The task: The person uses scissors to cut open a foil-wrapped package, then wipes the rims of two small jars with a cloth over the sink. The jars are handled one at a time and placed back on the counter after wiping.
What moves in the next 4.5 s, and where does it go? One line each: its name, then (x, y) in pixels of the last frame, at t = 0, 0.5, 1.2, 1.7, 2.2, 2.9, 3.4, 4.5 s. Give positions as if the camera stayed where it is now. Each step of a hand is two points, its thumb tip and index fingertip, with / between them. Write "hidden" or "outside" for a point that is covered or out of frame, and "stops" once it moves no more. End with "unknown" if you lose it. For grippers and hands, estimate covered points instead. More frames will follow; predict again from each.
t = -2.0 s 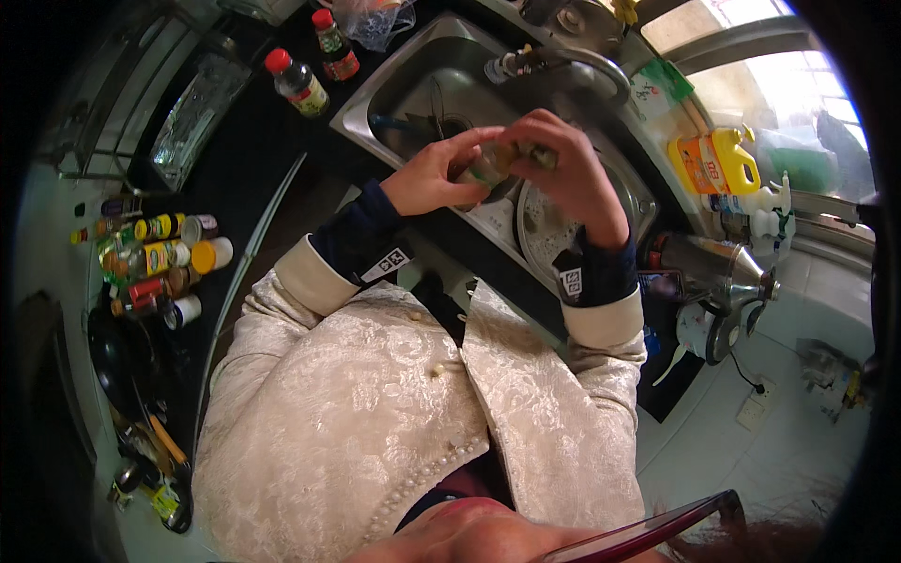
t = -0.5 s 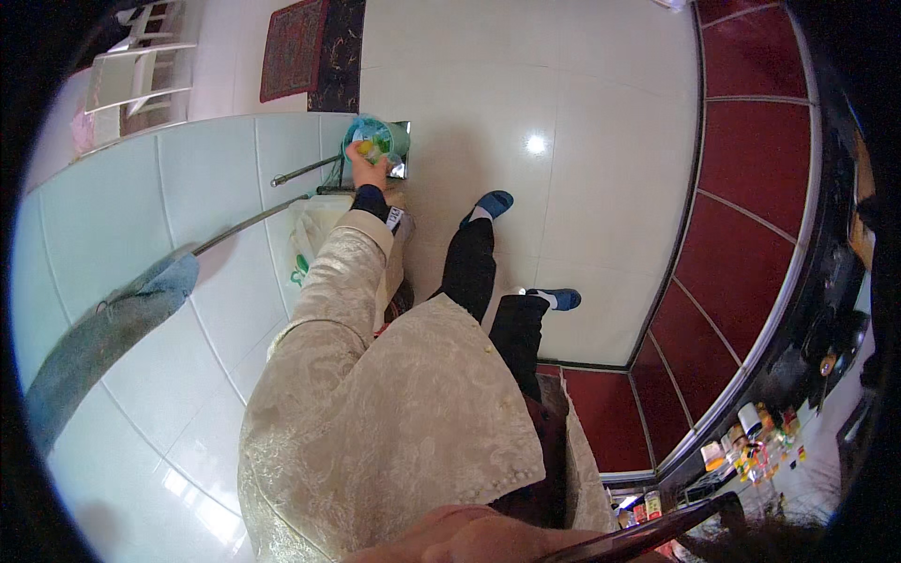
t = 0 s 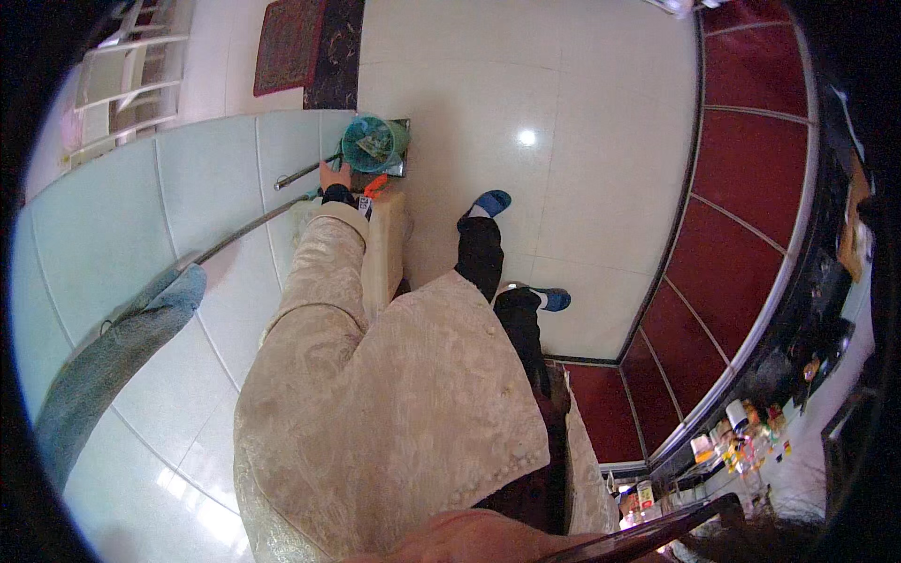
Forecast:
pale green cleaning cloth: hidden (589, 483) (583, 490) (588, 480) (584, 478) (594, 510) (604, 527) (593, 512)
clear plastic jar with yellow lid: (710, 452) (710, 452) (710, 452) (710, 452) (711, 450) (636, 540) (607, 552) (602, 550)
left hand: (352, 166)/(322, 161) (476, 154)/(476, 149) (700, 393)/(709, 387) (705, 395)/(731, 383) (714, 394)/(739, 383) (642, 489)/(655, 491) (607, 508)/(610, 514) (609, 508)/(616, 508)
right hand: (628, 451)/(629, 446) (600, 490)/(598, 488) (582, 495)/(585, 490) (586, 488)/(589, 483) (587, 484)/(589, 479) (588, 517)/(592, 513) (606, 525)/(605, 529) (595, 513)/(594, 513)

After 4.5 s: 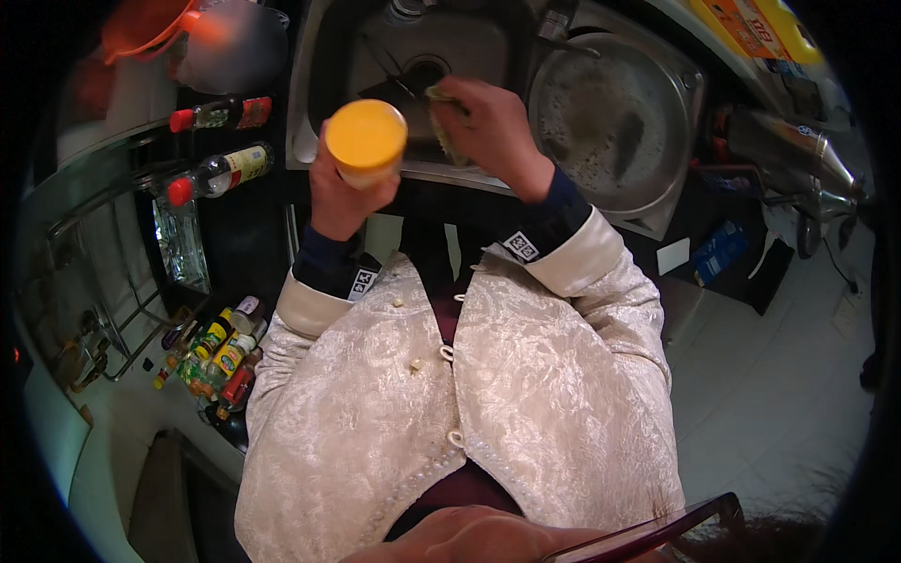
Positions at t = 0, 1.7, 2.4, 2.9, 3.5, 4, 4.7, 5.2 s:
pale green cleaning cloth: (446, 120) (376, 101) (331, 161) (340, 80) (407, 95) (426, 86) (381, 74) (364, 81)
clear plastic jar with yellow lid: (366, 144) (351, 107) (300, 130) (329, 154) (358, 107) (398, 112) (358, 90) (341, 92)
left hand: (397, 170)/(362, 114) (311, 115)/(338, 62) (297, 132)/(327, 69) (313, 132)/(332, 90) (276, 118)/(337, 61) (337, 131)/(331, 60) (331, 109)/(293, 66) (318, 110)/(322, 59)
right hand: (437, 100)/(440, 87) (387, 118)/(389, 102) (329, 156)/(340, 151) (344, 100)/(344, 88) (388, 95)/(388, 64) (406, 73)/(402, 59) (367, 91)/(370, 55) (356, 88)/(362, 59)

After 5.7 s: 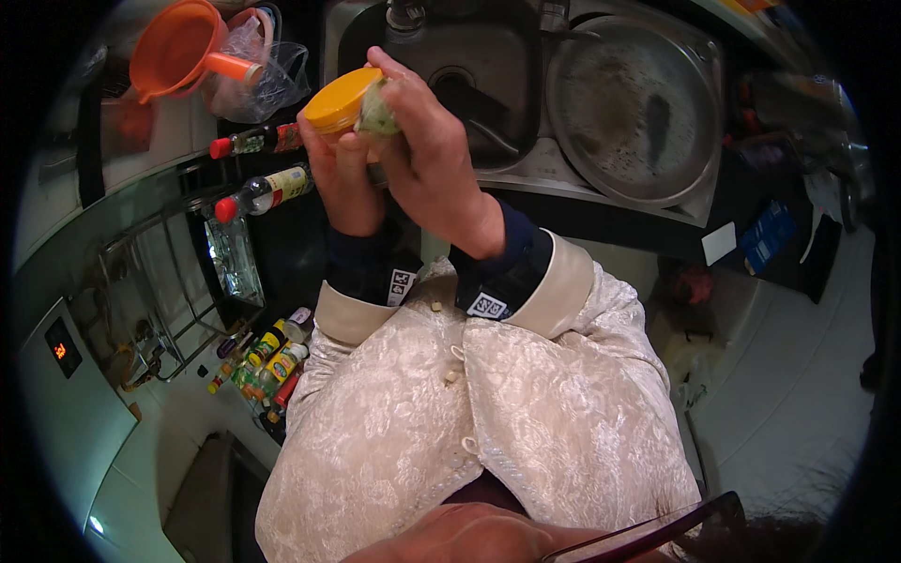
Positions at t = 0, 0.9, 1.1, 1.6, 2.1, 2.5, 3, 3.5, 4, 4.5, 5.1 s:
pale green cleaning cloth: (377, 110) (389, 116) (383, 101) (370, 136) (362, 132) (368, 134) (373, 94) (383, 108) (368, 149) (386, 93) (387, 158)
clear plastic jar with yellow lid: (348, 115) (348, 126) (344, 133) (330, 121) (353, 113) (359, 118) (363, 115) (361, 124) (363, 121) (387, 146) (352, 138)
left hand: (342, 136)/(337, 94) (298, 139)/(339, 102) (289, 139)/(346, 99) (297, 122)/(336, 95) (325, 107)/(352, 87) (301, 118)/(355, 85) (313, 123)/(362, 89) (301, 129)/(363, 90) (325, 120)/(367, 104) (332, 133)/(376, 109) (288, 143)/(354, 101)
right hand: (372, 122)/(373, 88) (374, 118)/(373, 105) (365, 114)/(365, 97) (357, 152)/(353, 130) (356, 127)/(368, 119) (373, 136)/(370, 126) (375, 114)/(372, 95) (378, 134)/(380, 108) (368, 162)/(374, 155) (378, 119)/(383, 103) (374, 177)/(379, 160)

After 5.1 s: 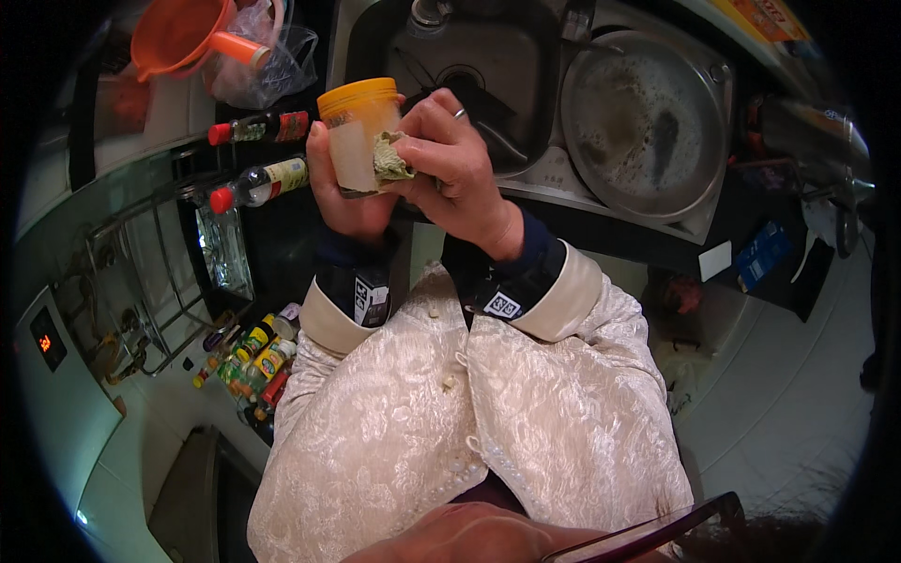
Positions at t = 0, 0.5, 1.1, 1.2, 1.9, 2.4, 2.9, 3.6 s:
pale green cleaning cloth: (393, 156) (429, 86) (376, 118) (376, 118) (376, 118) (376, 118) (414, 149) (369, 138)
clear plastic jar with yellow lid: (363, 135) (399, 130) (332, 132) (327, 132) (311, 149) (314, 149) (341, 153) (358, 133)
left hand: (296, 135)/(368, 96) (335, 121)/(397, 97) (287, 131)/(329, 99) (283, 135)/(325, 101) (273, 158)/(306, 123) (265, 163)/(303, 119) (279, 163)/(347, 110) (324, 126)/(354, 109)
right hand: (388, 179)/(396, 162) (449, 99)/(447, 92) (702, 248)/(705, 250) (703, 249)/(705, 253) (744, 169)/(747, 166) (530, 95)/(520, 70) (387, 142)/(377, 127) (354, 124)/(367, 108)

